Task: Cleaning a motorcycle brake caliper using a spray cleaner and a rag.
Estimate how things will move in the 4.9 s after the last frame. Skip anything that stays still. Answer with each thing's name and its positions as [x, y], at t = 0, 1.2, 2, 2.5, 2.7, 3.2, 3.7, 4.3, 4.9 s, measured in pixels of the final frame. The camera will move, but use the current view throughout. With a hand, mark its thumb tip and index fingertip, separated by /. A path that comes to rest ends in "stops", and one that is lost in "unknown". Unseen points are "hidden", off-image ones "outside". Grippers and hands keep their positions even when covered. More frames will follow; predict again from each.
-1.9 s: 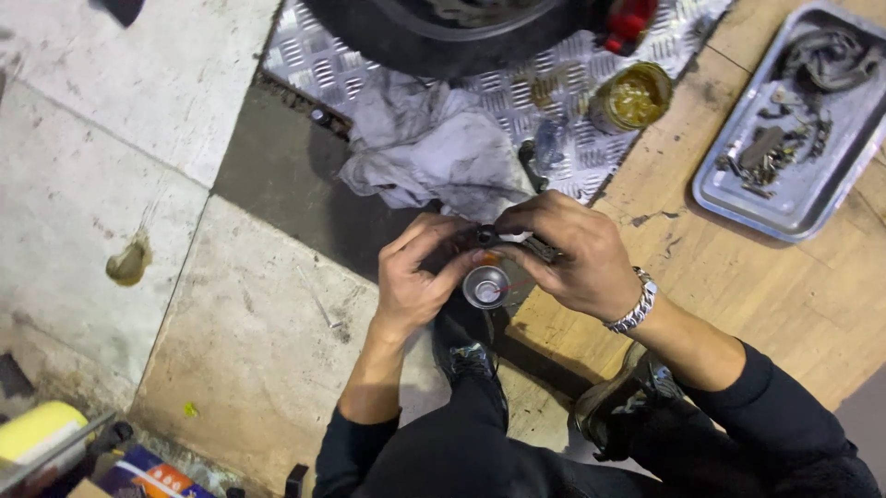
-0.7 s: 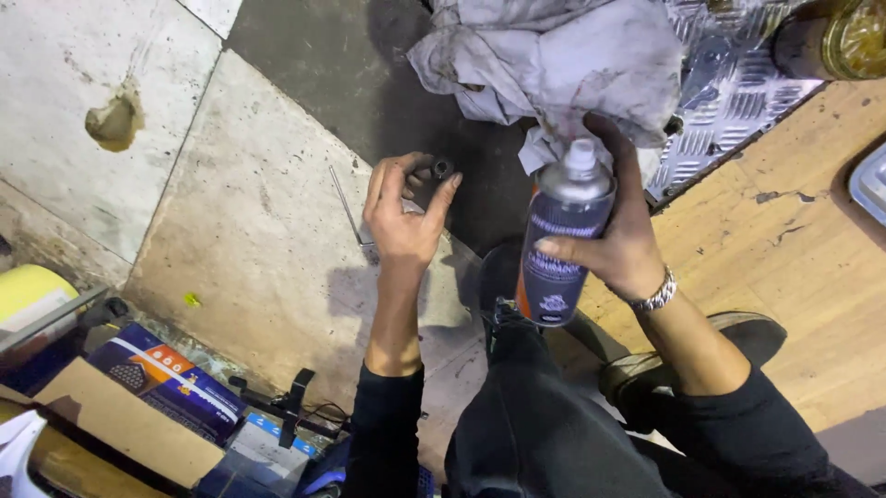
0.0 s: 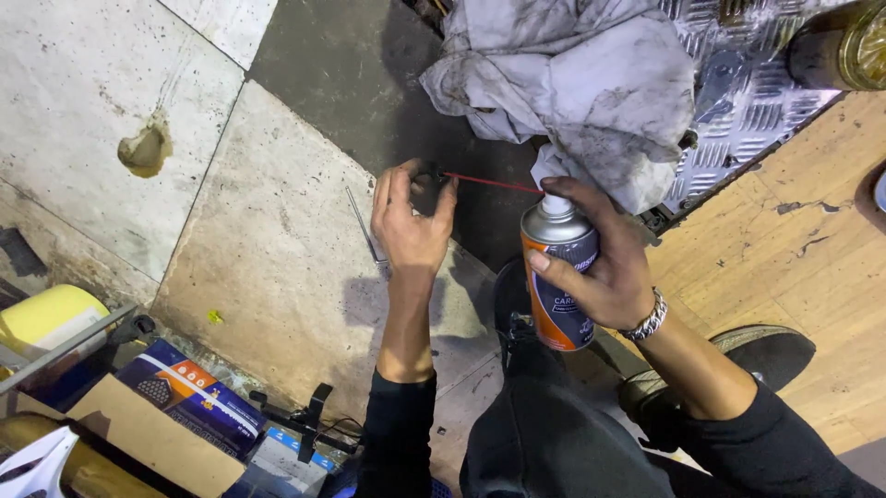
aerosol cleaner can with red straw: [559, 274] [558, 272] [553, 277] [542, 250] [539, 244] [548, 241] [550, 231] [536, 258] [537, 253]
small black rubber boot: [429, 178] [443, 186] [447, 189] [459, 174] [460, 173] [455, 169] [427, 148] [464, 87] [507, 81]
left hand: [455, 179]/[425, 168] [473, 186]/[437, 177] [444, 186]/[439, 176] [447, 183]/[447, 166] [453, 187]/[447, 166] [465, 185]/[443, 164] [466, 151]/[438, 134] [483, 108]/[465, 67] [505, 98]/[510, 91]
right hand: [531, 262]/[554, 187] [529, 240]/[555, 178] [517, 249]/[534, 185] [515, 259]/[523, 200] [514, 265]/[515, 213] [524, 268]/[530, 213] [525, 251]/[562, 191] [514, 291]/[512, 229] [587, 141]/[636, 81]

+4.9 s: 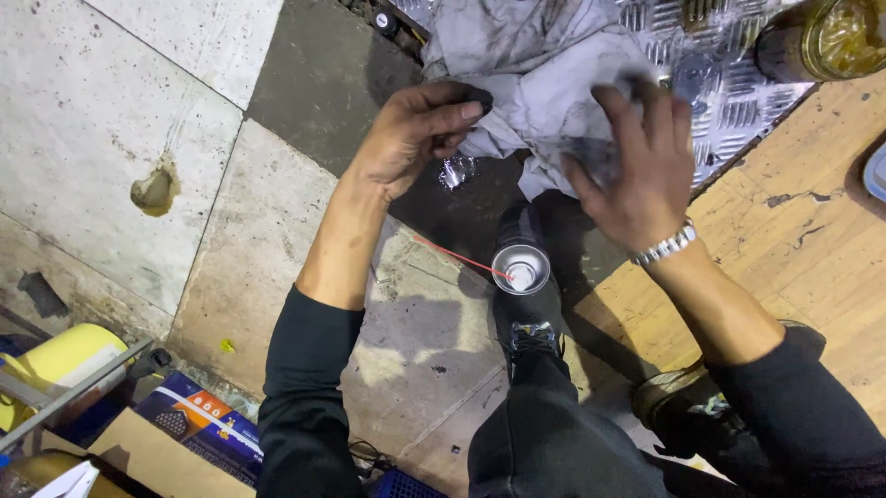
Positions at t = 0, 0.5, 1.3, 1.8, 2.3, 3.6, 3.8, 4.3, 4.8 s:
dirty white rag: [543, 80] [550, 102] [543, 103] [545, 107] [538, 110] [548, 102] [550, 100] [525, 95] [536, 88]
small black rubber boot: [476, 101] [517, 106] [542, 135] [520, 156] [524, 166] hidden hidden hidden [373, 183]
left hand: [475, 116]/[480, 110] [541, 127]/[542, 94] [583, 167]/[562, 120] [558, 164]/[544, 150] [549, 180]/[546, 155] [534, 181]/[529, 167] [534, 195]/[534, 145] [547, 196]/[536, 177] [391, 205]/[373, 167]
right hand: [560, 150]/[599, 91] [561, 124]/[571, 105] [614, 99]/[604, 90] [585, 158]/[592, 121] [580, 159]/[598, 137] [571, 171]/[605, 170] [579, 174]/[611, 174] [578, 194]/[578, 133] [620, 196]/[581, 131]

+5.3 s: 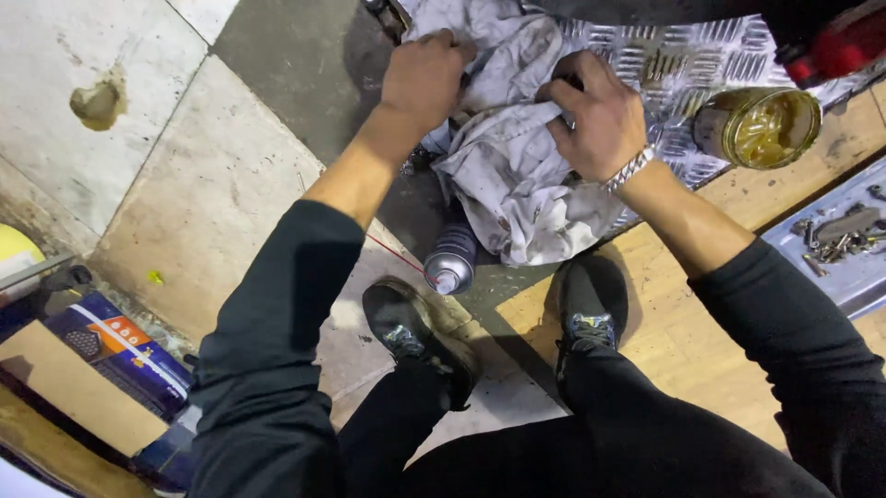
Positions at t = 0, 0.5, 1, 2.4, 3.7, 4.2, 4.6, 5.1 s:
dirty white rag: [515, 145] [570, 195] [585, 199] [581, 188] [581, 200] [583, 194] [584, 187] [583, 183]
small black rubber boot: [404, 157] [496, 142] [574, 175] [571, 175] [583, 211] hidden hidden hidden
left hand: [442, 81]/[465, 59] [527, 160]/[526, 114] [572, 185]/[585, 157] [564, 186]/[568, 171] [572, 211]/[551, 168] [542, 221]/[540, 202] [589, 189]/[570, 176] [602, 192]/[573, 151]
right hand: [553, 122]/[553, 94] [615, 166]/[614, 185] [600, 202]/[596, 169] [579, 194]/[583, 188] [596, 207]/[592, 212] [627, 168]/[622, 162] [596, 179]/[605, 183] [581, 185]/[590, 169]

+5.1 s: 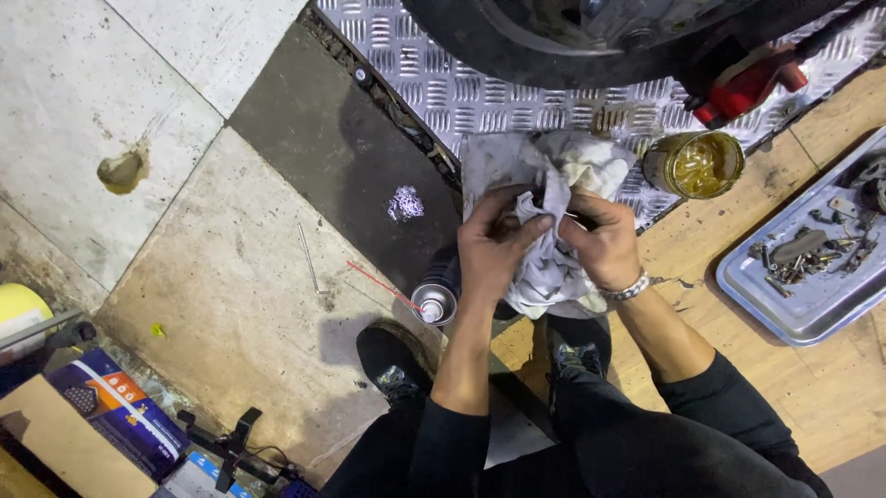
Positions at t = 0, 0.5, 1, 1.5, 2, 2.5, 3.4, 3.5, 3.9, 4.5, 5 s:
small black rubber boot: hidden hidden hidden hidden hidden hidden hidden hidden [571, 214] [556, 218] [553, 217]
left hand: [556, 219]/[529, 187] [512, 205]/[502, 196] [551, 220]/[536, 181] [532, 202]/[515, 210] [520, 204]/[525, 213] [545, 220]/[538, 189] [541, 215]/[530, 207] [547, 216]/[534, 205] [515, 207]/[510, 187] [545, 231]/[533, 204] [527, 224]/[519, 202]
right hand: [544, 218]/[550, 203] [552, 210]/[555, 206] [553, 211]/[554, 215] [544, 214]/[547, 213] [549, 203]/[549, 191] [564, 214]/[554, 197] [545, 218]/[549, 201] [549, 222]/[556, 205] [576, 213]/[572, 202] [552, 230]/[557, 211] [554, 224]/[562, 209]

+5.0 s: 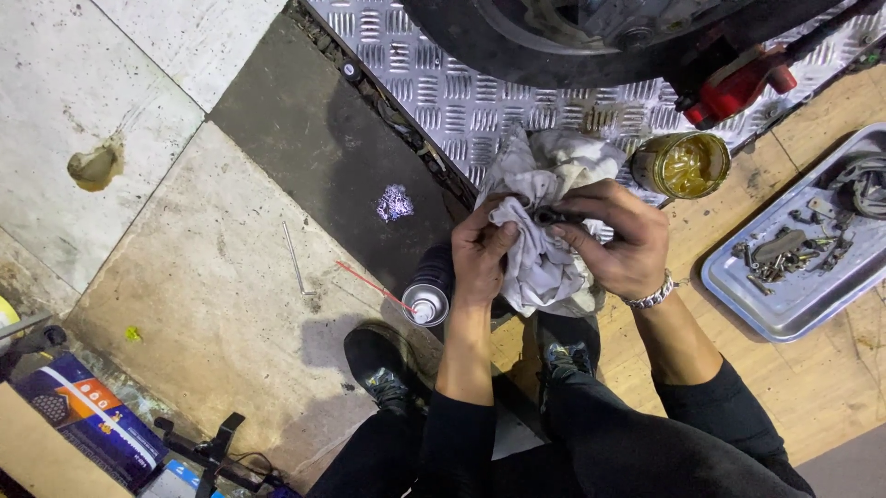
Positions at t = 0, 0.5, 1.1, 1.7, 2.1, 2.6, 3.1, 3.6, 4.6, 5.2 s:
dirty white rag: [545, 219] [541, 215] [537, 202] [545, 215] [554, 219] stops
small black rubber boot: [547, 216] hidden hidden [575, 216] [570, 222] [565, 237] [558, 246] [546, 245] [571, 216] [565, 205]
left hand: [519, 224]/[511, 201] [546, 221]/[529, 202] [511, 203]/[519, 198] [503, 206]/[456, 175] [556, 227]/[554, 203] [563, 244]/[549, 218] [556, 246]/[547, 230] [540, 249]/[536, 237] [565, 237]/[557, 215] [565, 220]/[549, 206]
right hand: [548, 223]/[556, 208] [546, 221]/[543, 215] [538, 212]/[539, 210] [584, 222]/[594, 210] [581, 222]/[596, 194] [572, 234]/[567, 221] [565, 257]/[566, 237] [552, 257]/[551, 240] [578, 209]/[581, 200] [572, 204]/[576, 200]

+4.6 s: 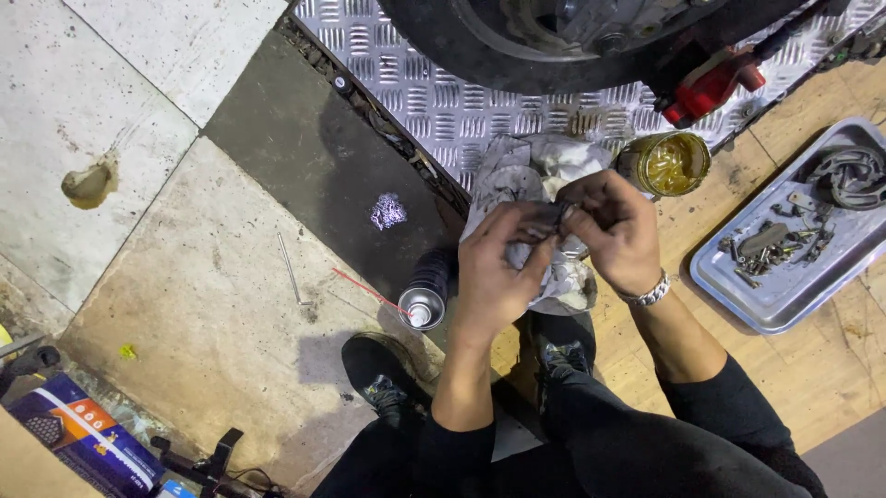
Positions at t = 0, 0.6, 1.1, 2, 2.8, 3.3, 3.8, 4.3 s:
small black rubber boot: [561, 214] [555, 205] [542, 202] [656, 105] [664, 120] [662, 127] [664, 175] [682, 244]
red brake caliper: [706, 90] [706, 90] [706, 90] [706, 90] [721, 102] [715, 116] [716, 152] [715, 203]
left hand: [556, 234]/[548, 213] [555, 218]/[539, 205] [537, 198]/[528, 198] [653, 111]/[646, 91] [662, 130]/[670, 112] [654, 138]/[661, 119] [658, 177]/[669, 155] [660, 259]/[684, 236]
right hand: [568, 208]/[570, 200] [562, 205]/[566, 200] [559, 212]/[560, 208] [644, 177]/[664, 163] [696, 146]/[728, 138] [687, 161]/[713, 153] [670, 190]/[733, 145] [661, 257]/[712, 203]

